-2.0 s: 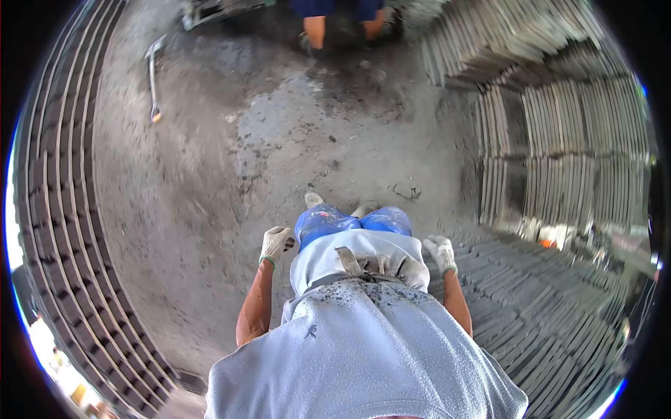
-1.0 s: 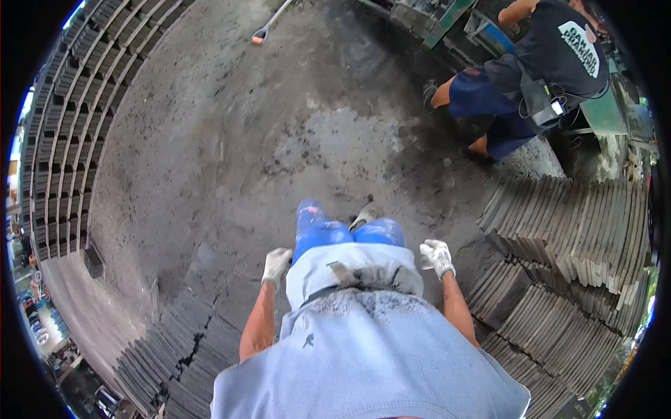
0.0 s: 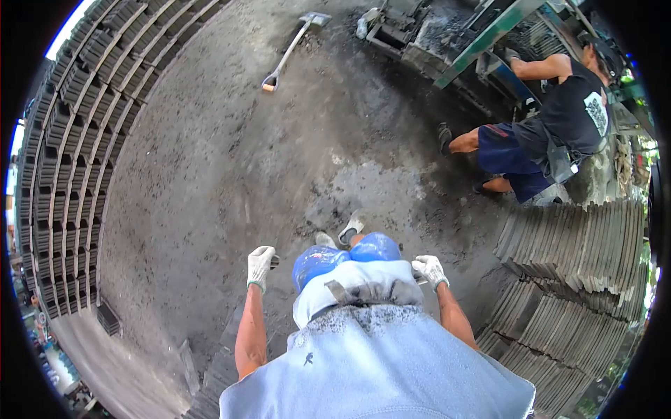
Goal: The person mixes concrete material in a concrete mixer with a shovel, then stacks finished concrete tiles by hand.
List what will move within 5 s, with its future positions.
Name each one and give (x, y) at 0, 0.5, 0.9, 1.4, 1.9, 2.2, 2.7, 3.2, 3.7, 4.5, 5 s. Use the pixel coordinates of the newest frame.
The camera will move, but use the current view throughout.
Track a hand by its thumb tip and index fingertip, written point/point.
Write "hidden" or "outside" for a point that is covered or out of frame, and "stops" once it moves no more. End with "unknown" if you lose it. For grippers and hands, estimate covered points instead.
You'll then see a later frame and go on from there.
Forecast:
left hand: (272, 248)/(275, 249) (273, 251)/(276, 254) (231, 228)/(234, 232) (221, 162)/(225, 167) (247, 130)/(250, 136) (249, 116)/(251, 122) (256, 65)/(257, 71) (254, 109)/(253, 116) (246, 140)/(247, 144) (245, 151)/(246, 158) (246, 132)/(248, 137)
right hand: (414, 263)/(417, 259) (395, 227)/(398, 225) (377, 237)/(383, 236) (342, 221)/(348, 221) (356, 175)/(360, 177) (359, 164)/(365, 165) (328, 161)/(335, 165) (349, 175)/(350, 178) (353, 159)/(354, 159) (351, 150)/(356, 150) (354, 175)/(355, 179)

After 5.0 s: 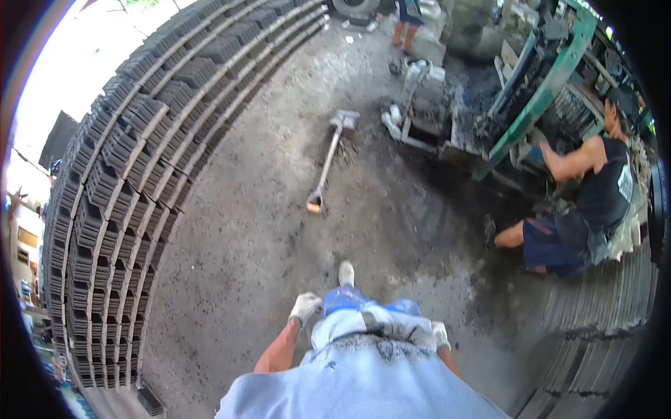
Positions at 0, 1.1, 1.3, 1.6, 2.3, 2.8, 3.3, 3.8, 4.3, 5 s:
left hand: (321, 302)/(322, 304) (302, 312)/(302, 314) (275, 304)/(277, 305) (237, 281)/(239, 283) (247, 273)/(249, 275) (256, 238)/(257, 241) (239, 205)/(239, 209) (244, 191)/(244, 195) (286, 236)/(286, 239) (290, 231)/(291, 235)
right hand: (425, 325)/(425, 324) (416, 322)/(418, 321) (393, 317)/(394, 319) (356, 296)/(363, 293) (368, 280)/(370, 282) (357, 288)/(363, 288) (321, 253)/(328, 257) (326, 256)/(331, 259) (396, 335)/(398, 336) (398, 280)/(403, 278)

